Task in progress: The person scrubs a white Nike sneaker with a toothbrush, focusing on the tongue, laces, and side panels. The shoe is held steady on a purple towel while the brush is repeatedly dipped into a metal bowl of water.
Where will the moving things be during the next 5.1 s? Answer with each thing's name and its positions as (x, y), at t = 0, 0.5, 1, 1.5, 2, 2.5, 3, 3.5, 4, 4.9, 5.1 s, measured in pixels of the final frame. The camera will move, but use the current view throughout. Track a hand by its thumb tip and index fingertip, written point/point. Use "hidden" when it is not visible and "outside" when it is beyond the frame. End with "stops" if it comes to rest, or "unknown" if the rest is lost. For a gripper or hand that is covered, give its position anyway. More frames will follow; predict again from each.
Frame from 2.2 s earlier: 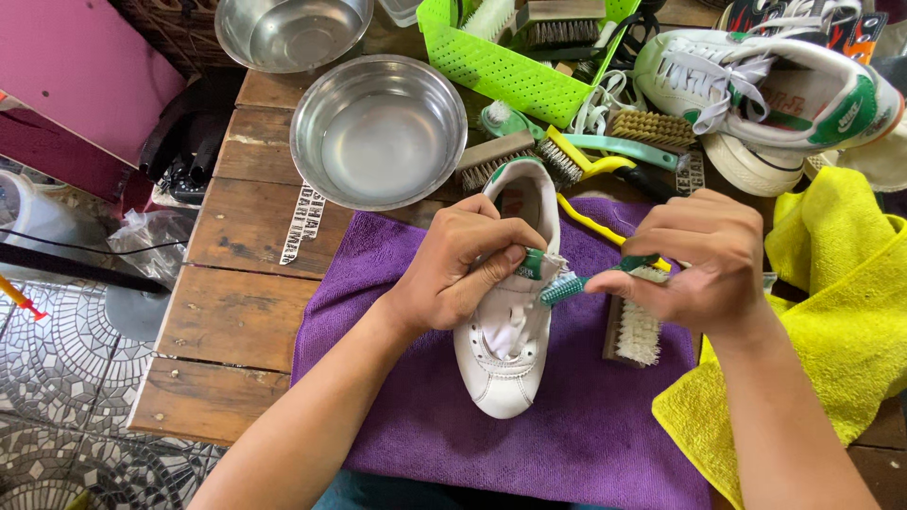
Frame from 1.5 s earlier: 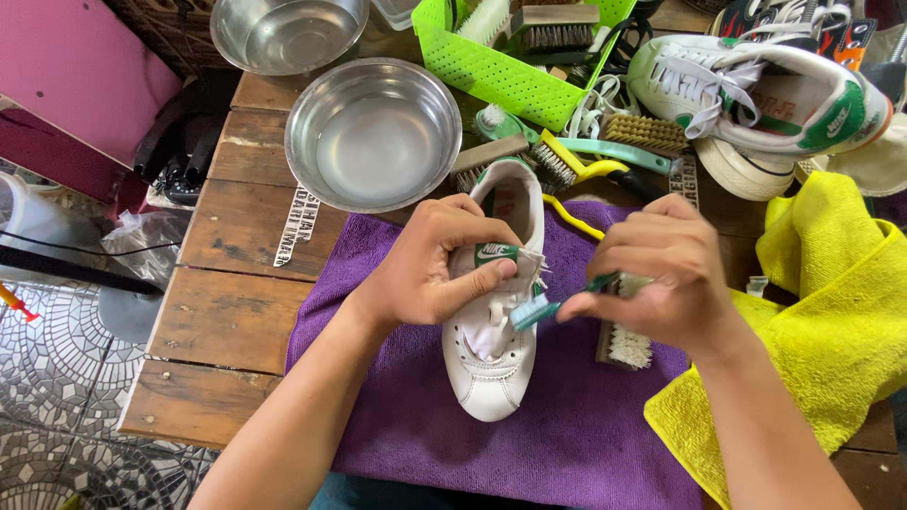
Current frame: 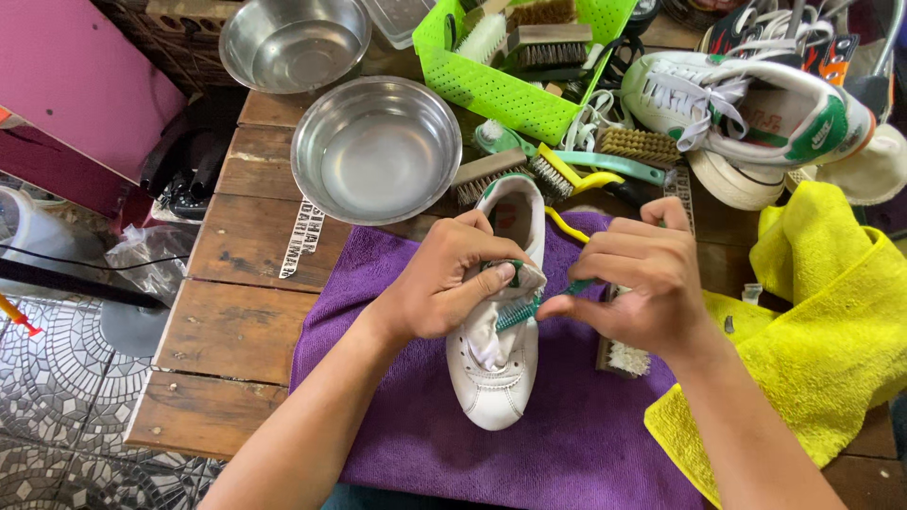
green toothbrush: (550, 300) (537, 308) (540, 301) (544, 277) (524, 313) (535, 350) (534, 332) (532, 307) (556, 278) (555, 293) (545, 298)
left hand: (513, 272)/(533, 276) (514, 270)/(531, 275) (512, 268)/(537, 277) (514, 256)/(540, 256) (515, 262)/(558, 227) (529, 257)/(555, 235) (522, 244)/(552, 231) (530, 240)/(558, 224) (458, 221)/(558, 193) (485, 252)/(542, 196) (492, 264)/(543, 247)
right hand: (532, 311)/(577, 288) (516, 317)/(564, 295) (522, 305)/(568, 293) (521, 273)/(581, 273) (504, 318)/(554, 296) (503, 365)/(554, 333) (510, 347)/(563, 317) (511, 325)/(565, 303) (541, 288)/(586, 274) (534, 301)/(575, 290) (528, 308)/(575, 292)

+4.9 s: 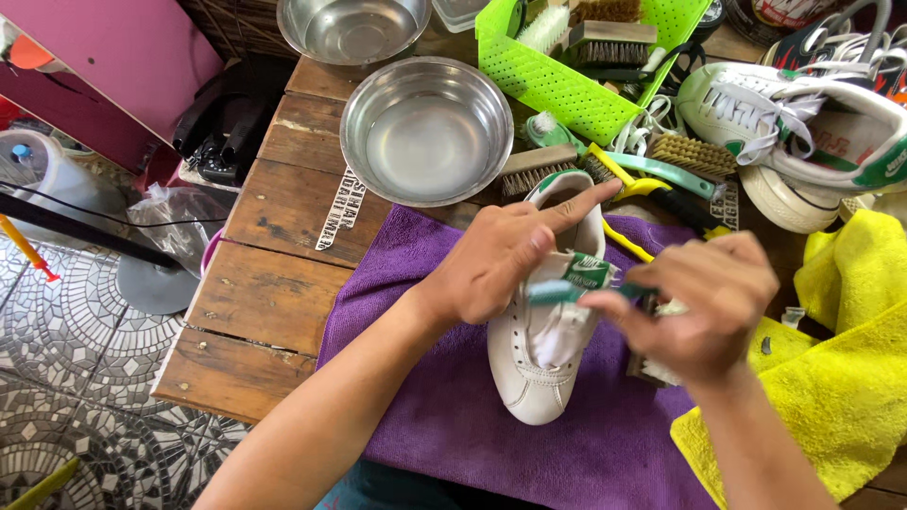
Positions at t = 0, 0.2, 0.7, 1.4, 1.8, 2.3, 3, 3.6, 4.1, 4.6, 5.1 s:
green toothbrush: (602, 292) (591, 295) (645, 273) (637, 275) (609, 281) (643, 273) (636, 272) (598, 287) (572, 140) (512, 151) (537, 155)
white and green unlaced Nike sneaker: (547, 300) (546, 298) (549, 300) (546, 300) (546, 300) (549, 299) (552, 297) (547, 298) (539, 301) (529, 310) (517, 316)
left hand: (550, 241)/(608, 190) (552, 255)/(599, 243) (589, 325)/(588, 266) (593, 311)/(592, 272) (595, 310)/(592, 278) (598, 309)/(590, 273) (600, 304)/(592, 276) (593, 297)/(588, 274) (567, 285)/(583, 267) (570, 340)/(580, 332) (568, 352)/(526, 335)
right hand: (582, 297)/(621, 291) (576, 303)/(621, 293) (621, 276)/(672, 265) (615, 273)/(663, 268) (584, 281)/(632, 278) (627, 273)/(670, 268) (605, 277)/(661, 271) (560, 288)/(630, 293) (582, 142)/(585, 141) (513, 147)/(540, 168) (541, 152)/(553, 156)

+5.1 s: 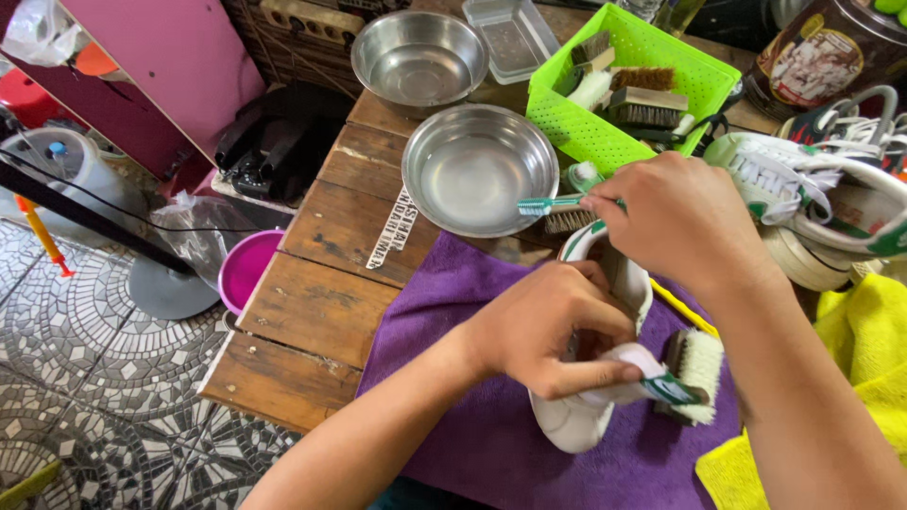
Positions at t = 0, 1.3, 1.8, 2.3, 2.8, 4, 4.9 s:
green toothbrush: (588, 203) (675, 386) (673, 340) (662, 348) (657, 361) (690, 360) (674, 335)
white and green unlaced Nike sneaker: (588, 343) (610, 356) (608, 347) (608, 347) (607, 347) (617, 350) (619, 337)
left hand: (640, 378)/(592, 361) (630, 393)/(591, 402) (629, 389)/(608, 362) (624, 387)/(599, 355) (623, 392)/(600, 341) (647, 395)/(623, 340) (648, 313)/(644, 312)
right hand: (594, 200)/(601, 204) (647, 382)/(717, 382) (649, 340)/(701, 337) (637, 348)/(691, 352) (631, 362)/(684, 352) (670, 363)/(716, 362) (654, 335)/(691, 339)

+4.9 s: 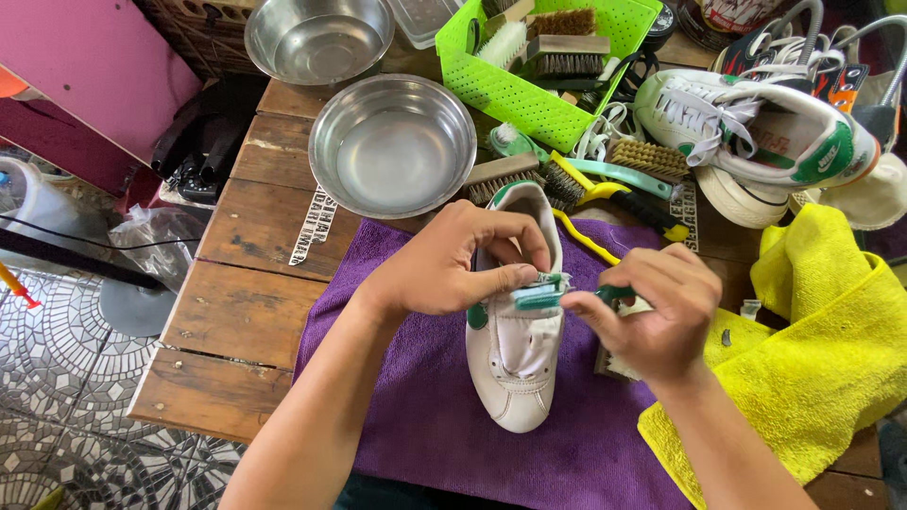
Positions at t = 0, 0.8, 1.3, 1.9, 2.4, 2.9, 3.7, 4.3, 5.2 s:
green toothbrush: (581, 295) (568, 298) (562, 302) (557, 309) (572, 306) (607, 291) (594, 289) (561, 292) (550, 313)
left hand: (541, 277)/(540, 276) (530, 283)/(541, 285) (536, 281)/(545, 284) (537, 279)/(544, 283) (535, 277)/(537, 285) (531, 278)/(534, 287) (535, 277)/(538, 288) (519, 255)/(542, 284) (541, 265)/(556, 281)
right hand: (557, 298)/(603, 296) (544, 306)/(594, 297) (538, 313)/(584, 296) (526, 319)/(585, 308) (544, 314)/(600, 303) (582, 299)/(633, 286) (572, 292)/(618, 282) (538, 299)/(589, 294) (533, 316)/(590, 306)

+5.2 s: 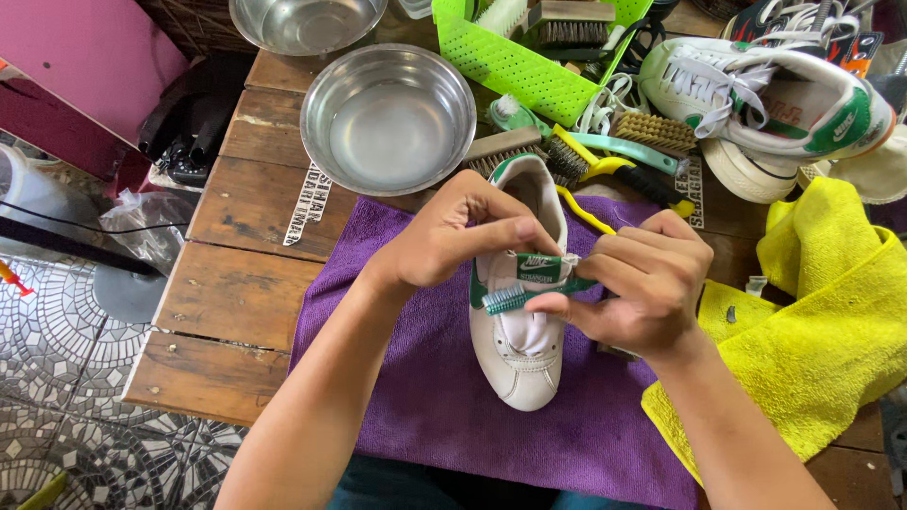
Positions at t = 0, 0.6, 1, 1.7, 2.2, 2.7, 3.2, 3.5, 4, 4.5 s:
green toothbrush: (553, 290) (574, 330) (598, 286) (596, 304) (605, 285) (557, 312) (585, 273) (582, 275) (583, 265) (570, 279)
left hand: (545, 239)/(558, 257) (559, 254)/(559, 250) (560, 251)/(560, 252) (560, 253)/(561, 255) (559, 253)/(560, 255) (554, 244)/(555, 247) (548, 240)/(551, 243) (548, 241)/(548, 242) (513, 246)/(550, 238) (499, 244)/(546, 247)
right hand: (535, 293)/(594, 284) (545, 350)/(599, 314) (575, 292)/(630, 275) (569, 318)/(618, 297) (593, 293)/(630, 268) (534, 329)/(589, 298) (589, 276)/(605, 269) (591, 274)/(604, 264) (583, 274)/(611, 259) (565, 283)/(588, 277)

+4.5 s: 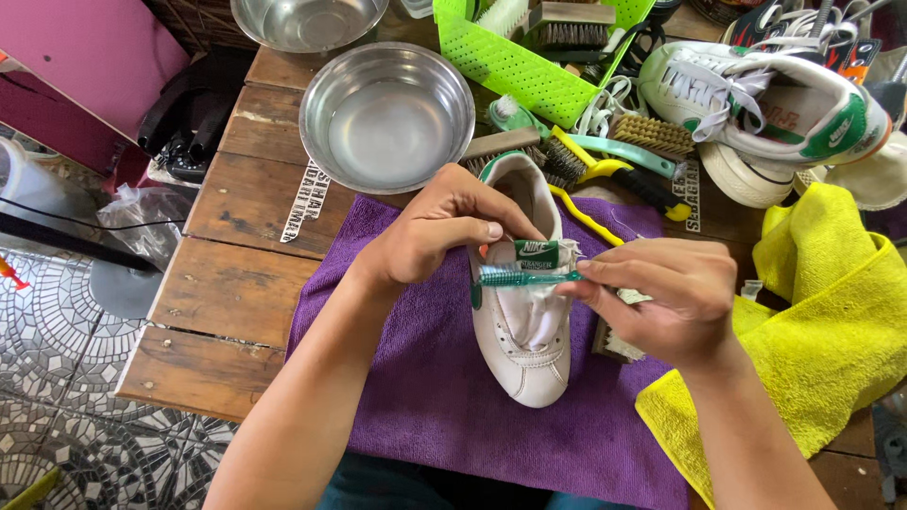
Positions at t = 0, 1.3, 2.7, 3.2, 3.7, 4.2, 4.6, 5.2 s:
green toothbrush: (567, 278) (599, 268) (580, 314) (590, 290) (601, 270) (602, 280) (588, 310) (582, 311)
left hand: (496, 241)/(543, 245) (539, 288)/(575, 256) (549, 281)/(579, 250) (551, 267)/(577, 236) (548, 255)/(570, 238) (547, 243)/(576, 236) (552, 245)/(580, 241) (554, 247)/(582, 244)
right hand: (561, 281)/(585, 276) (589, 275)/(610, 263) (566, 331)/(591, 310) (585, 293)/(615, 284) (589, 281)/(617, 269) (597, 290)/(620, 270) (581, 326)/(612, 311) (582, 329)/(604, 305)

